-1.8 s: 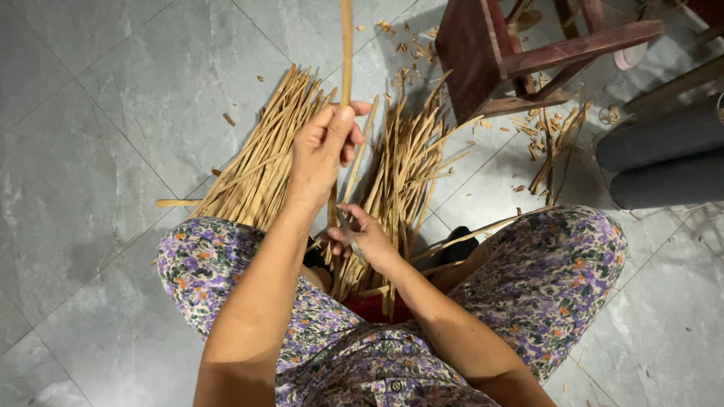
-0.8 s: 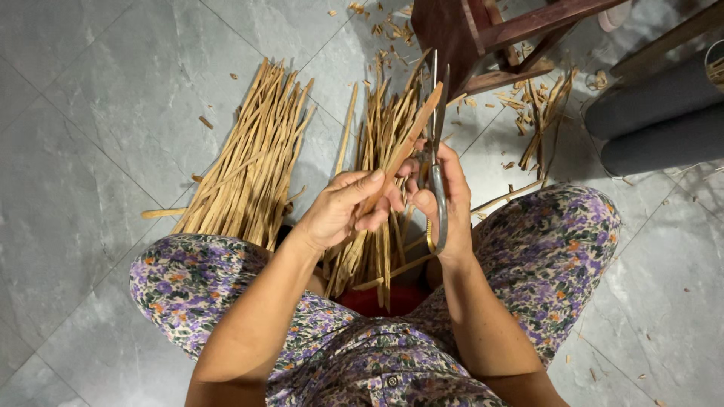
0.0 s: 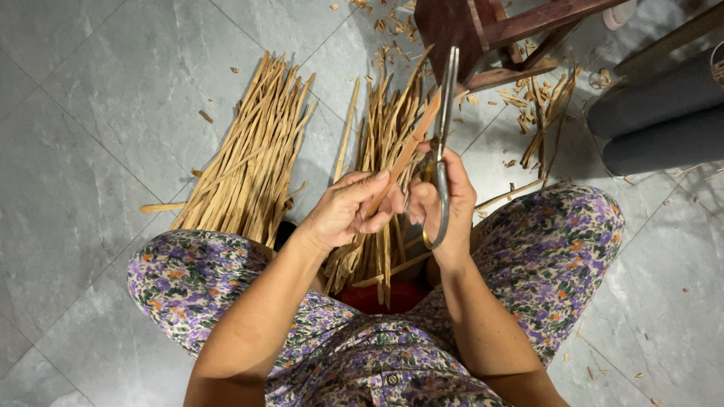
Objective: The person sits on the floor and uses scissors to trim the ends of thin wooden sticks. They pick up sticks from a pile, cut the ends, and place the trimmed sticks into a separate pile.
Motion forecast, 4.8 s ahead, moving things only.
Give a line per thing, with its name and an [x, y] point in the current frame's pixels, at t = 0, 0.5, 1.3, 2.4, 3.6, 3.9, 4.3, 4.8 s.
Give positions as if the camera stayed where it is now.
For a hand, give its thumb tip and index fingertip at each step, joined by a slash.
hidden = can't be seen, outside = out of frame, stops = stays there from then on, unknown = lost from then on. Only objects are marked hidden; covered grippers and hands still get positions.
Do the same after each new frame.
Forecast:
metal scissors: [439, 153] [371, 190] [394, 180] [360, 198] [397, 144] [404, 142] [403, 142] [416, 132]
thin flat tan stick: [387, 183] [345, 126] hidden hidden hidden hidden hidden hidden
thin flat tan stick: hidden hidden hidden hidden [348, 143] [360, 153] stops
left hand: [379, 170]/[392, 204] [336, 105]/[367, 108] [303, 180]/[296, 177] [318, 187]/[300, 186] [354, 122]/[353, 108] [370, 132]/[370, 116] [375, 133]/[375, 117] [376, 129]/[373, 121]
right hand: [420, 186]/[421, 149] [346, 209]/[356, 175] [384, 186]/[394, 166] [355, 201]/[356, 191] [380, 162]/[386, 124] [387, 167]/[401, 124] [384, 171]/[401, 126] [390, 157]/[405, 124]

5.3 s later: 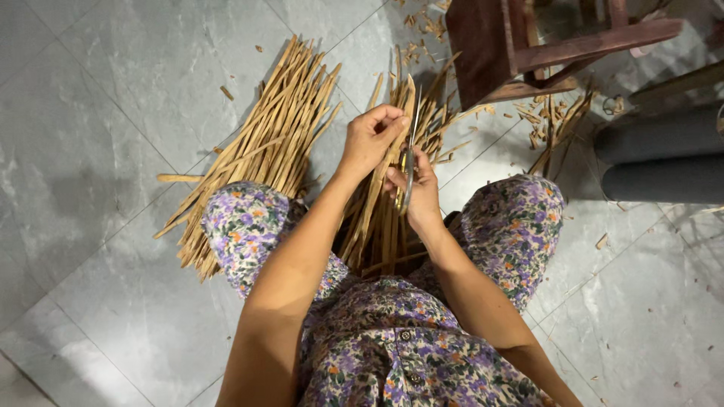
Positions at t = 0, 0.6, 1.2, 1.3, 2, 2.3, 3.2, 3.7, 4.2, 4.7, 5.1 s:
metal scissors: [409, 156] [406, 174] [392, 177] [392, 175] [384, 176] [371, 198] [466, 152] [483, 150] [425, 167] [373, 202] [368, 198]
thin flat tan stick: hidden hidden hidden hidden [397, 91] [363, 106] [412, 165] [410, 164] [382, 147] hidden hidden
left hand: [407, 119]/[407, 116] [335, 131]/[316, 140] [305, 156]/[294, 161] [311, 143]/[301, 148] [384, 130]/[384, 130] [371, 107]/[378, 104] [419, 166]/[422, 171] [422, 158]/[429, 159] [398, 136]/[393, 114] [295, 126]/[276, 119] [302, 153]/[283, 143]
right hand: [389, 171]/[401, 148] [395, 170]/[411, 155] [383, 177]/[393, 163] [380, 172]/[392, 157] [370, 174]/[377, 150] [359, 200]/[360, 175] [440, 168]/[460, 133] [461, 155]/[471, 134] [411, 166]/[420, 154] [366, 209]/[377, 195] [362, 207]/[376, 191]

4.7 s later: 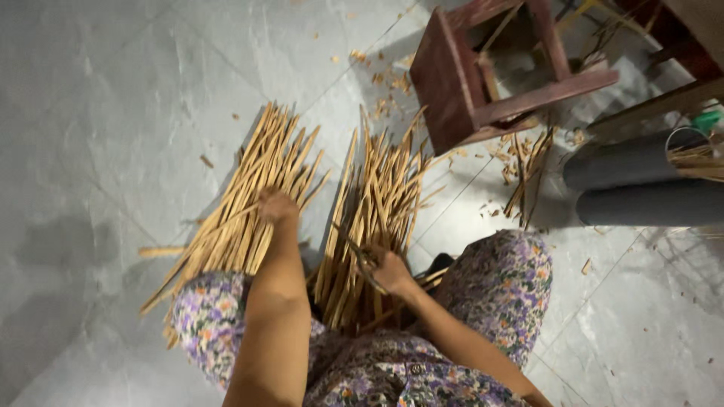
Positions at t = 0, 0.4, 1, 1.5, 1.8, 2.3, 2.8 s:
metal scissors: [361, 257] [356, 253] [362, 240] [393, 218] [375, 238] [368, 262] [444, 219]
thin flat tan stick: hidden hidden [311, 174] [369, 144] [384, 175] [360, 191] [388, 227]
left hand: [276, 188]/[258, 183] [286, 213]/[267, 204] [301, 188]/[296, 190] [359, 179]/[358, 180] [371, 212]/[370, 204] [359, 192]/[361, 184] [387, 228]/[392, 225]
right hand: [355, 265]/[364, 248] [351, 263]/[363, 244] [354, 248]/[362, 229] [379, 227]/[393, 202] [358, 243]/[362, 216] [351, 261]/[354, 236] [430, 243]/[431, 200]

